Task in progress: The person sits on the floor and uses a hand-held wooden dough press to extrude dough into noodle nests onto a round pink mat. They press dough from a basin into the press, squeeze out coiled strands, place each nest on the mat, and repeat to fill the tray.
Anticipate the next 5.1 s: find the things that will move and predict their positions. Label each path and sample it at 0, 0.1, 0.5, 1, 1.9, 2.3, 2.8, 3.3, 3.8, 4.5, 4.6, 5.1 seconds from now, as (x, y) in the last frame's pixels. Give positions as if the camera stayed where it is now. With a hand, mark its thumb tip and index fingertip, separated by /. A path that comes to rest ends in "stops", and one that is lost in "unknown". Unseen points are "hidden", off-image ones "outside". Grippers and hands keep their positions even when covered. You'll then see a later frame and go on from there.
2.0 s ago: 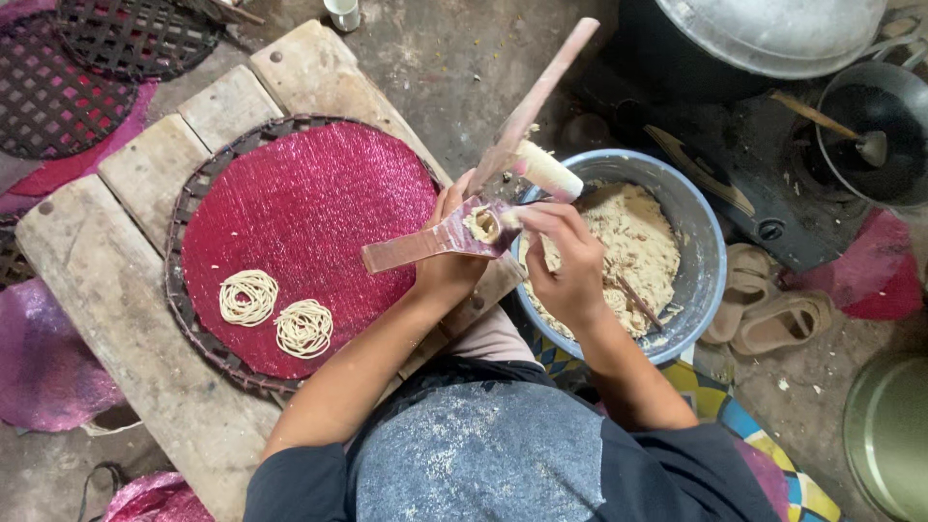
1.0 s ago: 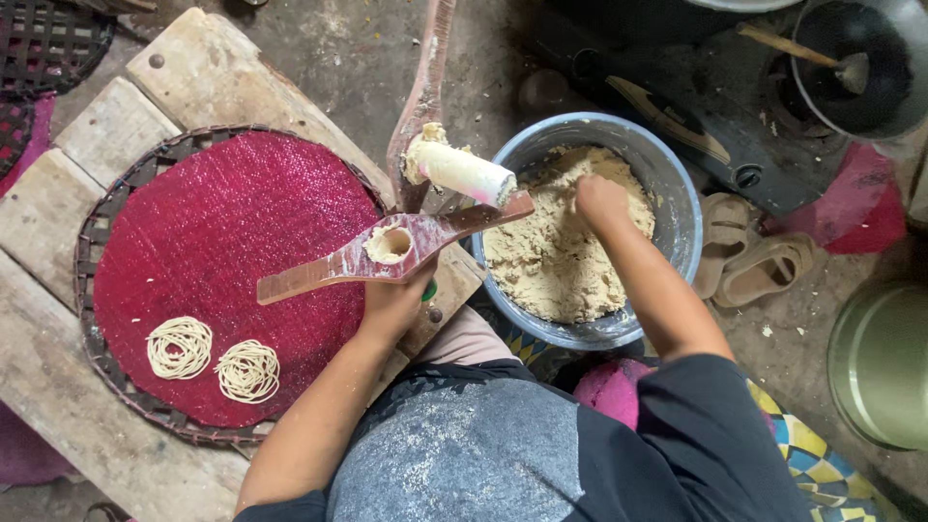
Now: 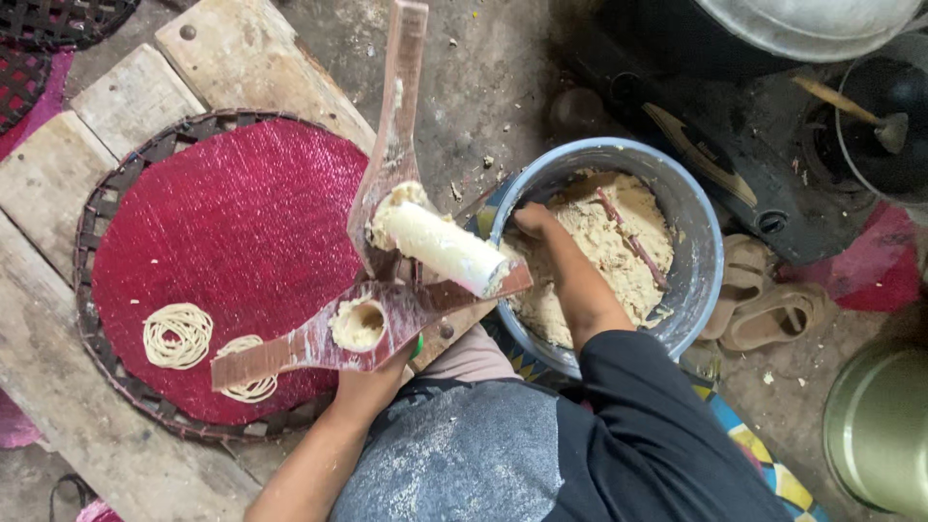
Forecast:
wooden dough press: (370, 307) (369, 311) (401, 323) (457, 287) (427, 319) (405, 303) (443, 262) (500, 238) (553, 251) (560, 248) (557, 233) (557, 243)
wooden dough spoon: (632, 236) (632, 236) (632, 236) (632, 236) (632, 236) (632, 236) (619, 222) (643, 281) (678, 367) (806, 450) (761, 432) (760, 395)
left hand: (416, 337)/(413, 320) (421, 333)/(416, 319) (450, 350)/(455, 336) (496, 322)/(499, 305) (472, 351)/(473, 342) (448, 332)/(453, 321) (478, 288)/(478, 273) (535, 254)/(516, 200) (570, 273)/(581, 213) (555, 280)/(572, 229) (578, 266)/(579, 232) (579, 270)/(576, 205)
right hand: (484, 203)/(496, 201) (485, 221)/(494, 230) (584, 296)/(578, 293) (528, 295)/(544, 264) (487, 298)/(503, 260) (603, 236)/(607, 229) (619, 237)/(624, 226) (544, 286)/(534, 270) (682, 352)/(656, 336) (723, 364)/(721, 356) (699, 337)/(697, 326) (647, 312)/(637, 294)

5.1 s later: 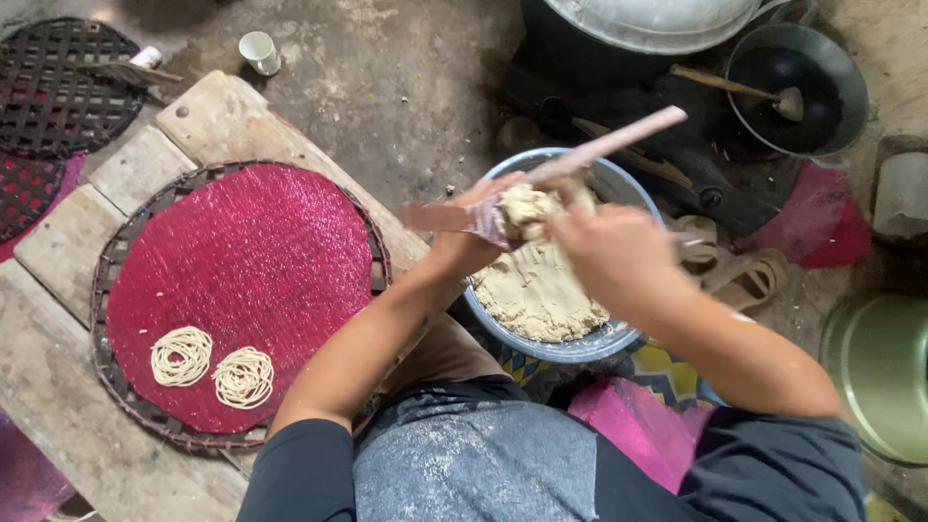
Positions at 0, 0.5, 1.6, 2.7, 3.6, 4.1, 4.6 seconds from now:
wooden dough press: (508, 213) (492, 206) (504, 212) (449, 146) (300, 309) (277, 297) (420, 193)
wooden dough spoon: (638, 232) (611, 236) (602, 242) (494, 234) (486, 297) stops
round woven tray with pink mat: (241, 304) (241, 304) (241, 304) (241, 304) (241, 304) (241, 304) (269, 259)
left hand: (531, 232)/(516, 179) (501, 216)/(504, 174) (531, 234)/(530, 186) (472, 163)/(403, 92) (354, 316)/(322, 290) (292, 344)/(275, 307) (78, 265)/(69, 222)
right hand: (580, 237)/(570, 225) (618, 238)/(597, 222) (606, 249)/(597, 235) (512, 265)/(501, 224) (358, 259)/(308, 214) (346, 338)/(291, 256) (430, 295)/(427, 232)

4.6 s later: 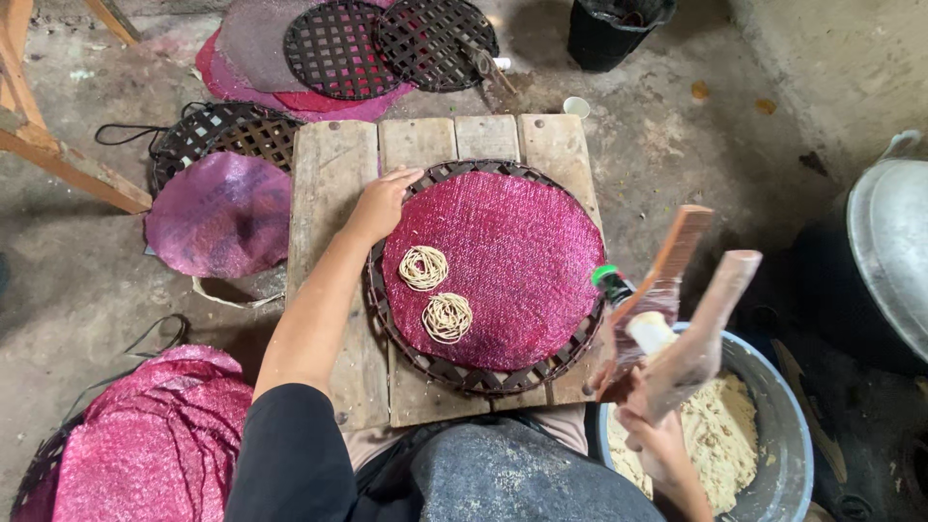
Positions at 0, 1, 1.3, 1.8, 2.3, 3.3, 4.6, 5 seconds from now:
wooden dough press: (664, 336) (455, 317) (471, 273) (451, 267) (452, 258) (444, 229) (422, 185) (437, 181)
round woven tray with pink mat: (490, 273) (469, 252) stops
left hand: (405, 189)/(427, 163) (316, 259)/(386, 210) (339, 229)/(369, 207) (339, 221)/(354, 218) (328, 212)/(355, 209) (326, 200)/(368, 170) (295, 140)/(338, 136) (367, 182)/(404, 187)
right hand: (615, 416)/(632, 361) (525, 322)/(492, 366) (533, 271)/(526, 299) (496, 278)/(521, 320) (496, 263)/(529, 307) (499, 248)/(488, 270) (467, 191)/(497, 228) (471, 195)/(482, 216)

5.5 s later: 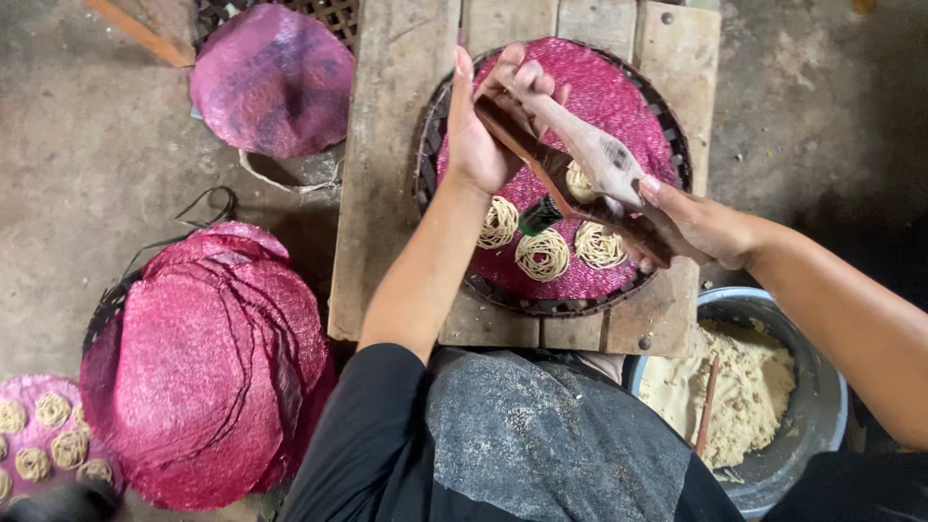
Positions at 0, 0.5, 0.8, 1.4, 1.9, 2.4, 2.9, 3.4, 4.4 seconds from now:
wooden dough press: (587, 167) (602, 164) (586, 144) (622, 144) (654, 134) (662, 159) (672, 162) (699, 160) (820, 307)
left hand: (459, 59)/(520, 51) (481, 66)/(515, 97) (466, 41)/(501, 73) (541, 93)/(577, 126) (571, 103)/(589, 78) (568, 44)/(598, 85) (574, 51)/(604, 83) (631, 84)/(668, 129) (541, 335)/(545, 313)
right hand: (649, 180)/(614, 219) (649, 186)/(660, 230) (627, 172)/(636, 212) (663, 172)/(652, 188) (696, 172)/(668, 184) (701, 194)/(705, 190) (708, 191)/(701, 202) (744, 195)/(742, 219) (799, 355)/(752, 319)

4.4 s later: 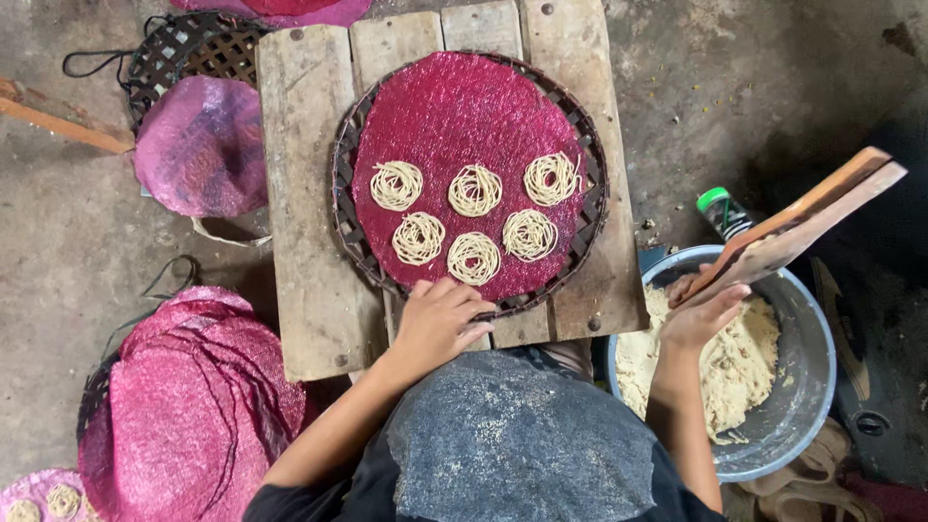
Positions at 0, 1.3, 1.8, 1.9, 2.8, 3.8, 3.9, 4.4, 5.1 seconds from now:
wooden dough press: (761, 244) (713, 229) (716, 230) (716, 230) (763, 256) (702, 222) (701, 206) (730, 8) outside
round woven tray with pink mat: (468, 183) (408, 172) (408, 175) (408, 175) (403, 182) stops
left hand: (489, 330)/(489, 307) (482, 288)/(500, 238) (485, 267)/(499, 224) (484, 265)/(498, 224) (315, 239)/(300, 197) (291, 300)/(285, 291) (282, 301)/(281, 296) (637, 114)/(651, 72) (637, 91)/(611, 78)
right hand: (749, 296)/(705, 270) (701, 287)/(670, 255) (703, 289)/(671, 250) (703, 289)/(672, 252) (741, 320)/(713, 292) (659, 269)/(672, 260) (657, 261)/(668, 253) (701, 89)/(716, 66) outside

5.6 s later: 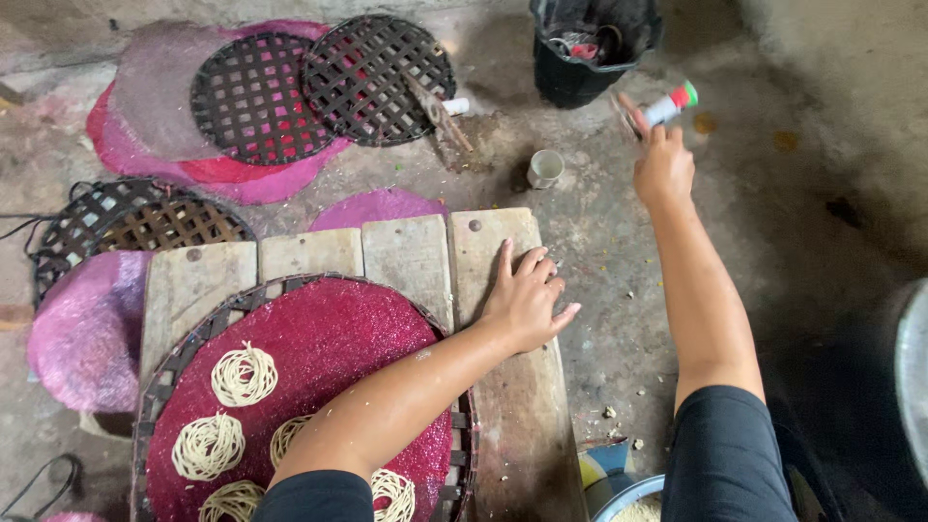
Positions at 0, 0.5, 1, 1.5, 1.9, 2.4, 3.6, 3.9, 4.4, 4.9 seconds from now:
wooden dough press: (642, 116) (710, 73) (625, 77) (727, 122) (513, 272) (514, 306) (508, 314) (516, 312) (438, 388) (405, 495)
black scalloped plastic bucket: (592, 43) (592, 43) (582, 57) (588, 80) (588, 80) (588, 80) (655, 150) (710, 320) (672, 434) (672, 434)
left hand: (576, 309)/(554, 286) (573, 304)/(553, 282) (570, 306)/(552, 285) (568, 307)/(556, 284) (538, 306)/(515, 245) (530, 342)/(533, 322) (535, 343)/(533, 324) (548, 340)/(538, 320) (429, 439)/(441, 414) outside/(483, 493)
right hand: (638, 152)/(647, 113) (683, 94)/(691, 93) (625, 120)/(631, 74) (719, 142)/(723, 123) (591, 313)/(573, 287) (561, 125)/(565, 114) (660, 165)/(665, 169) (673, 365)/(690, 360) (621, 510)/(664, 500) outside

